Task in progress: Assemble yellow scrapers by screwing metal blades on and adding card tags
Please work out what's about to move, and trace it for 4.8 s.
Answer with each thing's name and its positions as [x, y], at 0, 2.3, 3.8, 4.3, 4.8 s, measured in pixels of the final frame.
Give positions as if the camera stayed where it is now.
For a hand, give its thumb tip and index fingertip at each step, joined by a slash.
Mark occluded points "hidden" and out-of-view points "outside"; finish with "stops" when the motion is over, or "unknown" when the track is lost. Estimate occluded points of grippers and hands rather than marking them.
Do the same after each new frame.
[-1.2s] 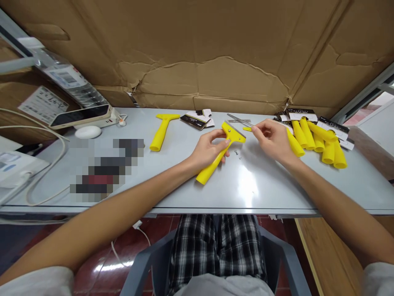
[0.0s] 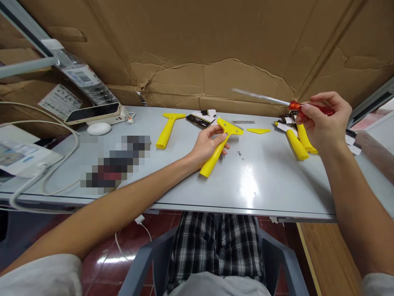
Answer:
red-handled screwdriver: [292, 105] [279, 119] [280, 118] [280, 118] [277, 119]
right hand: [300, 106]/[307, 98] [294, 117]/[311, 107] [300, 117]/[313, 104] [298, 119]/[314, 100] [295, 122]/[309, 105]

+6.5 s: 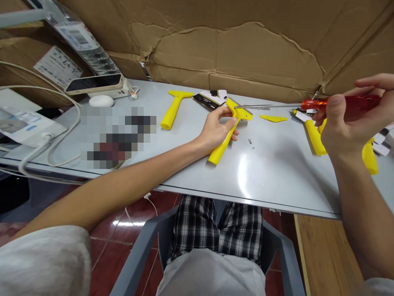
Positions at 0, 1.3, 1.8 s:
right hand: [333, 100]/[353, 85] [320, 104]/[343, 92] [321, 107]/[340, 93]

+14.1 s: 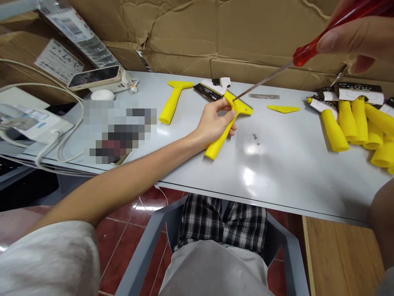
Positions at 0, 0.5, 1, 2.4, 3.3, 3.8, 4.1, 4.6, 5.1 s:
yellow scraper with metal blade: [227, 128] [227, 126] [224, 118] [235, 120] [241, 119] [263, 104] [263, 106] [264, 104] [266, 101]
red-handled screwdriver: hidden hidden hidden [269, 126] [279, 120] [279, 120] [279, 120] [279, 120] hidden
black and white card tag: [209, 91] [209, 91] [209, 91] [209, 91] [209, 91] [209, 91] [217, 95] [226, 77] [238, 99]
left hand: [240, 111]/[237, 109] [240, 109]/[236, 108] [233, 98]/[233, 96] [245, 99]/[240, 105] [248, 101]/[244, 104] [223, 92]/[224, 74] [221, 106]/[226, 88] [208, 75]/[196, 37] [230, 103]/[228, 89]

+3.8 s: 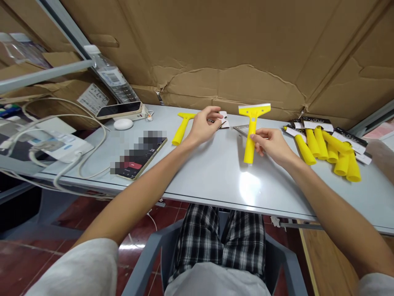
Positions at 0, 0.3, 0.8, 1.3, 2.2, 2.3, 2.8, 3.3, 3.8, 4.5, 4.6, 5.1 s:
yellow scraper with metal blade: [252, 132] [252, 132] [252, 131] [253, 129] [248, 131] [252, 129] [262, 118] [271, 116] [256, 130] [255, 123] [253, 122] [250, 138]
black and white card tag: [215, 123] [217, 124] [225, 114] [234, 128] [243, 147] [245, 146] [248, 142] [248, 138] [246, 135] [244, 130] [243, 131] [257, 125]
left hand: [222, 123]/[223, 111] [220, 132]/[224, 119] [212, 113]/[205, 91] [228, 130]/[226, 121] [237, 145]/[240, 135] [237, 145]/[239, 137] [244, 145]/[243, 138] [246, 138]/[239, 132] [246, 138]/[235, 131] [248, 144]/[232, 115] [246, 142]/[232, 117] [250, 151]/[236, 128]
right hand: [247, 136]/[249, 140] [248, 136]/[249, 139] [249, 135]/[250, 139] [253, 133]/[251, 136] [252, 136]/[250, 142] [254, 132]/[251, 138] [259, 124]/[255, 127] [264, 120]/[263, 122] [246, 138]/[246, 131] [251, 143]/[243, 124] [252, 145]/[242, 123] [257, 127]/[255, 125]

